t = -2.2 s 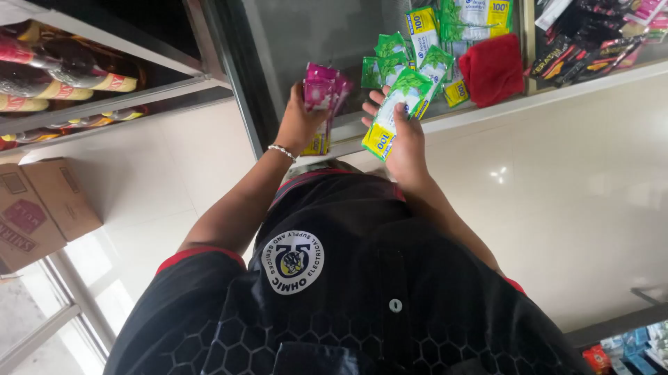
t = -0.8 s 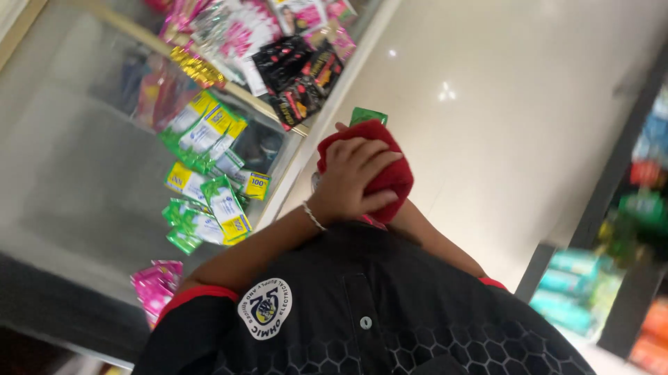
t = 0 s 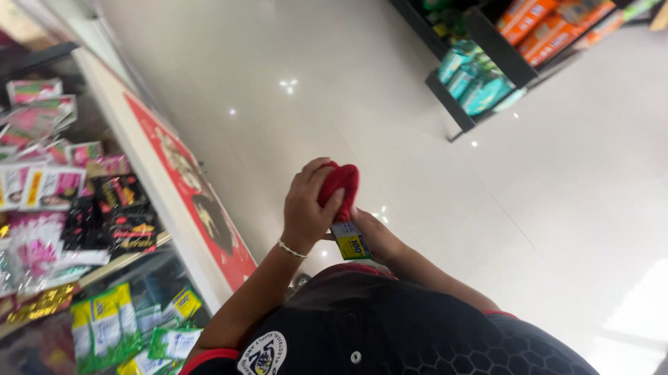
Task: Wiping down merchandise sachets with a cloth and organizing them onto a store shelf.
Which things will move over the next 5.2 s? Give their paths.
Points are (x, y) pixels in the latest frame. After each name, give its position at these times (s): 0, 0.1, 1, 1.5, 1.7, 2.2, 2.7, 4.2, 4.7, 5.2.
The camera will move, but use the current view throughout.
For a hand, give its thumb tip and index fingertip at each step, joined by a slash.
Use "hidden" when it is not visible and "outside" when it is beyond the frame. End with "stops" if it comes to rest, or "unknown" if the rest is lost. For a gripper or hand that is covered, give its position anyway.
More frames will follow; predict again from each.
red cloth: (340, 187) (347, 178) outside outside outside (608, 196) outside outside outside outside
green shampoo sachet: (349, 236) (356, 223) (651, 175) outside (613, 210) (473, 268) (340, 323) (179, 342) stops
left hand: (341, 191)/(333, 169) (344, 180)/(341, 159) (634, 230)/(637, 215) (661, 214)/outside outside (541, 189)/(527, 186) (298, 357)/(304, 359) outside outside outside
right hand: (354, 205)/(328, 213) (361, 210)/(339, 212) (664, 169)/(658, 168) outside (599, 189)/(602, 169) (491, 215)/(492, 223) (342, 334)/(329, 348) outside outside outside

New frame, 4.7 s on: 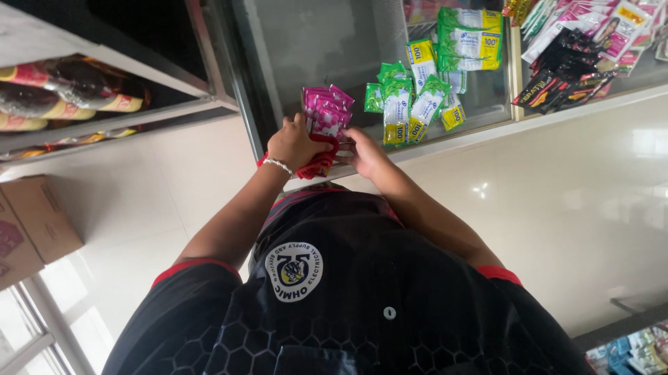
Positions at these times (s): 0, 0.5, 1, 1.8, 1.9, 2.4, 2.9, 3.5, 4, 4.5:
red cloth: (316, 158) (317, 159) (400, 178) (586, 254) (614, 266) outside outside outside outside outside
bunch of pink shampoo sachets: (327, 120) (332, 126) (450, 158) (556, 331) (566, 340) outside outside outside outside (579, 373)
left hand: (332, 150)/(299, 122) (337, 144)/(314, 129) (428, 161)/(432, 152) (623, 252)/(605, 255) (657, 250)/(642, 261) outside outside outside outside outside
right hand: (345, 131)/(340, 131) (343, 132)/(337, 133) (444, 160)/(442, 148) (553, 326)/(549, 303) (567, 337)/(561, 312) outside/(567, 372) outside outside outside outside

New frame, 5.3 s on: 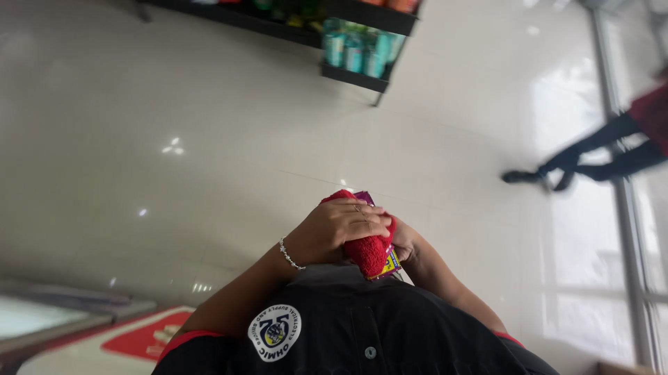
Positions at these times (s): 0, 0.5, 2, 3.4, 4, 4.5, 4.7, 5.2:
red cloth: (363, 240) (266, 250) (203, 329) outside outside outside outside outside
bunch of pink shampoo sachets: (380, 237) (288, 225) (203, 288) outside outside outside outside outside
left hand: (372, 239)/(385, 232) (283, 245)/(269, 242) (190, 351)/(183, 331) outside outside outside outside outside
right hand: (371, 216)/(357, 221) (277, 214)/(272, 227) (190, 299)/(191, 306) outside outside outside outside outside

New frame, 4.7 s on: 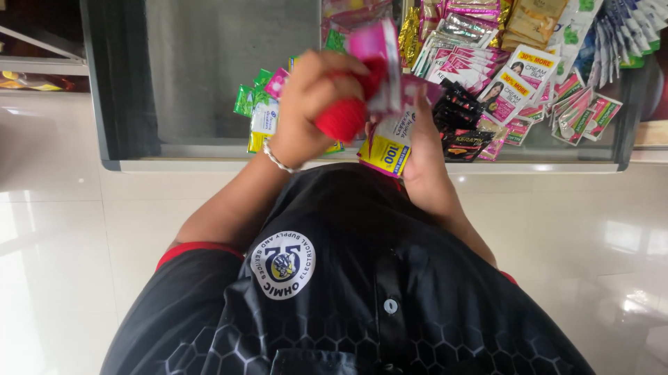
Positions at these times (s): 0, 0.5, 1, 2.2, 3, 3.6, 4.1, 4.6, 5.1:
red cloth: (347, 104) (362, 138) (380, 134) (314, 91) (375, 76) (319, 63) (329, 89) (354, 75) (255, 86)
bunch of pink shampoo sachets: (398, 130) (399, 107) (396, 86) (402, 133) (386, 131) (411, 128) (419, 121) (387, 126) (357, 105)
single pink shampoo sachet: (378, 68) (383, 93) (369, 69) hidden hidden (334, 134) (334, 134) (334, 134) hidden
single pink shampoo sachet: hidden hidden hidden hidden hidden (339, 43) (388, 111) (359, 136) (297, 106)
left hand: (363, 112)/(357, 94) (363, 169)/(388, 157) (399, 189)/(421, 140) (324, 99)/(319, 57) (395, 94)/(387, 45) (350, 71)/(330, 43) (350, 129)/(352, 75) (370, 77)/(363, 48) (252, 65)/(254, 55)
right hand: (424, 88)/(388, 80) (407, 95)/(374, 95) (368, 166)/(390, 115) (428, 106)/(393, 97) (400, 118)/(386, 107) (419, 104)/(403, 106) (413, 105)/(392, 97) (378, 128)/(375, 121) (349, 91)/(347, 85)

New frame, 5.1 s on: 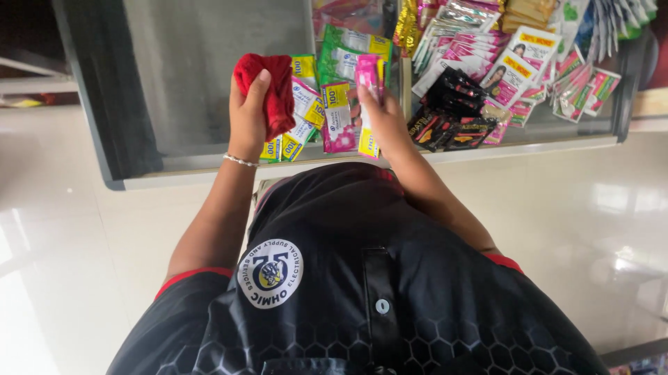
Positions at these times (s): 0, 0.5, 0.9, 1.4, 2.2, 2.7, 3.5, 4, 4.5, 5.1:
red cloth: (266, 94) (373, 124) (381, 96) (354, 89) (340, 86) (373, 89) (327, 74) (384, 65) (363, 57) (393, 136)
bunch of pink shampoo sachets: (369, 104) (363, 75) (387, 133) (410, 123) (421, 107) (414, 117) (372, 102) (383, 123) (429, 118) (422, 101)
left hand: (263, 73)/(261, 61) (389, 181)/(415, 141) (399, 114)/(397, 65) (374, 98)/(363, 59) (360, 112)/(334, 59) (396, 100)/(387, 39) (340, 99)/(327, 39) (399, 60)/(388, 25) (384, 64)/(373, 25) (393, 163)/(411, 145)
right hand: (361, 90)/(358, 84) (374, 165)/(373, 126) (390, 115)/(383, 95) (403, 111)/(391, 105) (409, 109)/(392, 96) (407, 119)/(402, 91) (393, 77)/(359, 72) (398, 105)/(388, 93) (439, 96)/(428, 85) (421, 95)/(398, 93)

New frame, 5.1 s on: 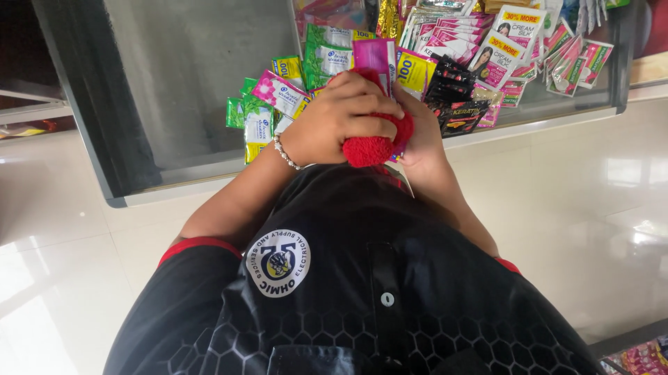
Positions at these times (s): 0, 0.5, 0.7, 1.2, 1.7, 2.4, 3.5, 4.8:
red cloth: (374, 125) (401, 93) (377, 58) (264, 44) (375, 104) (339, 71) (396, 69) (356, 79)
bunch of pink shampoo sachets: (405, 89) (417, 61) (382, 123) (371, 106) (371, 54) (391, 114) (374, 144) hidden
left hand: (377, 152)/(392, 132) (423, 154)/(435, 86) (396, 78)/(385, 24) (262, 31)/(256, 15) (413, 166)/(422, 113) (357, 87)/(352, 39) (421, 104)/(417, 49) (385, 118)/(377, 64)
right hand: (402, 83)/(379, 83) (400, 94)/(398, 73) (380, 117)/(374, 106) (363, 88)/(358, 76) (379, 130)/(374, 91) (390, 104)/(386, 99) (395, 110)/(381, 85) (388, 62)/(333, 49)

